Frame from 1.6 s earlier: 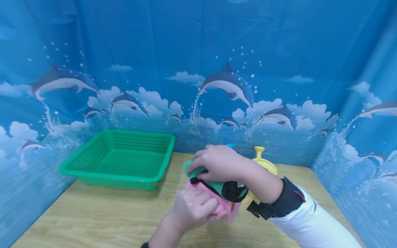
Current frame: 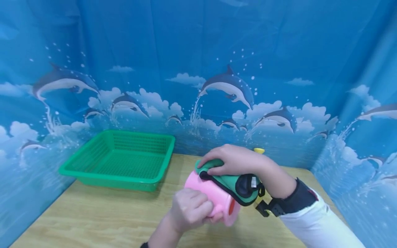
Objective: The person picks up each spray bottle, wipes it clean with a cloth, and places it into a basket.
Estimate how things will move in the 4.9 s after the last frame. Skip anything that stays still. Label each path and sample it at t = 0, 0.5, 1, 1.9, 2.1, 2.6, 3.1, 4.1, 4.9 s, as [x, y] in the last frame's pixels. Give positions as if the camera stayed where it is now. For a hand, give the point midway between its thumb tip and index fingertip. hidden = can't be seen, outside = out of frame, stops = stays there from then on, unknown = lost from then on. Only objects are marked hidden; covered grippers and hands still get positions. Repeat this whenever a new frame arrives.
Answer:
green cloth with black trim: [228, 183] [224, 180] [243, 182] [239, 183] [228, 178] [228, 177] [253, 185] [229, 176] [247, 188]
left hand: [212, 211] [212, 213] [207, 211] [210, 213] [210, 215] [207, 211] [205, 210] [208, 214] [197, 207]
right hand: [201, 171] [199, 170] [216, 171] [211, 170] [202, 168] [203, 166] [224, 171] [204, 166] [219, 177]

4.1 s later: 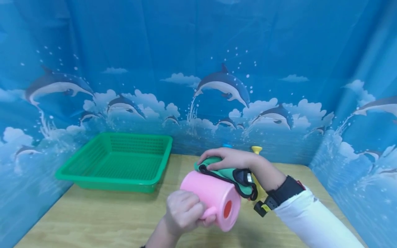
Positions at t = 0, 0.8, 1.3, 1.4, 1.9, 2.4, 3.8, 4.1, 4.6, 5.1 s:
pink watering can: [211, 200] [205, 197] [206, 198] [208, 200] [215, 205] [212, 204] [202, 194] [198, 192] [192, 187] [182, 180]
green cloth with black trim: [226, 175] [244, 187] [255, 195] [253, 196] [245, 193] [246, 192] [267, 187] [266, 186] [268, 188] [265, 194]
left hand: [204, 215] [193, 208] [196, 208] [197, 209] [203, 217] [201, 216] [193, 199] [187, 196] [176, 191] [163, 184]
right hand: [201, 166] [216, 177] [226, 186] [224, 186] [214, 183] [215, 183] [239, 171] [243, 167] [249, 167] [248, 173]

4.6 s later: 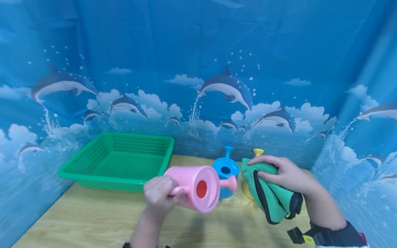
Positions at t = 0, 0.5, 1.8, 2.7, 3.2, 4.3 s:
pink watering can: [194, 187] [184, 181] [177, 171] [129, 151] [111, 147] [100, 154]
green cloth with black trim: [270, 191] [267, 197] [266, 209] [273, 210] stops
left hand: [178, 191] [166, 184] [152, 171] [101, 154] [85, 147] [86, 153]
right hand: [251, 169] [249, 175] [253, 187] [259, 185] stops

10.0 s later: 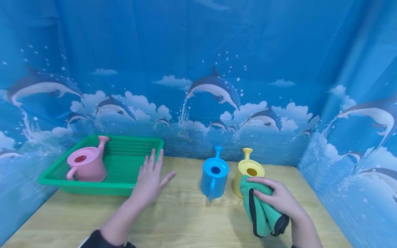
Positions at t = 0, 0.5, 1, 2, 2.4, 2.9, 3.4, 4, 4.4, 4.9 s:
green cloth with black trim: [262, 207] [262, 207] [263, 206] [263, 206] [263, 207] [262, 206] [262, 207] [261, 206] [260, 200] [244, 196]
blue watering can: [214, 178] [214, 178] [214, 178] [214, 178] [215, 177] [213, 181] [212, 181] [206, 181] [209, 182] [214, 184]
left hand: [168, 159] [192, 172] [200, 176] [210, 185] [212, 188] [211, 191] [205, 182] [197, 174] [196, 174] [203, 176]
right hand: [248, 185] [248, 185] [249, 185] [249, 184] [248, 185] [248, 185] [248, 185] [247, 185] [250, 178] [240, 178]

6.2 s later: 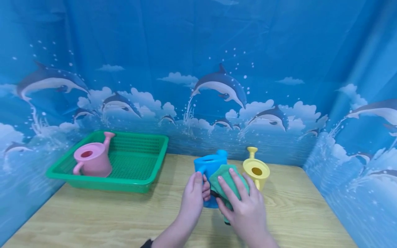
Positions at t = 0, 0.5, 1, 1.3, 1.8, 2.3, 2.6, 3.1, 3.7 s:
green cloth with black trim: [228, 187] [224, 190] [223, 193] [227, 189] [227, 186] [221, 193] [215, 196] [218, 196] [233, 190]
blue watering can: [209, 176] [206, 174] [206, 174] [209, 176] [209, 178] [205, 175] [199, 171] [204, 173] [211, 183]
left hand: [204, 175] [197, 172] [197, 173] [203, 176] [205, 178] [199, 173] [191, 168] [194, 172] [205, 181]
right hand: [218, 188] [216, 192] [214, 198] [218, 193] [217, 190] [211, 198] [205, 202] [210, 199] [226, 186]

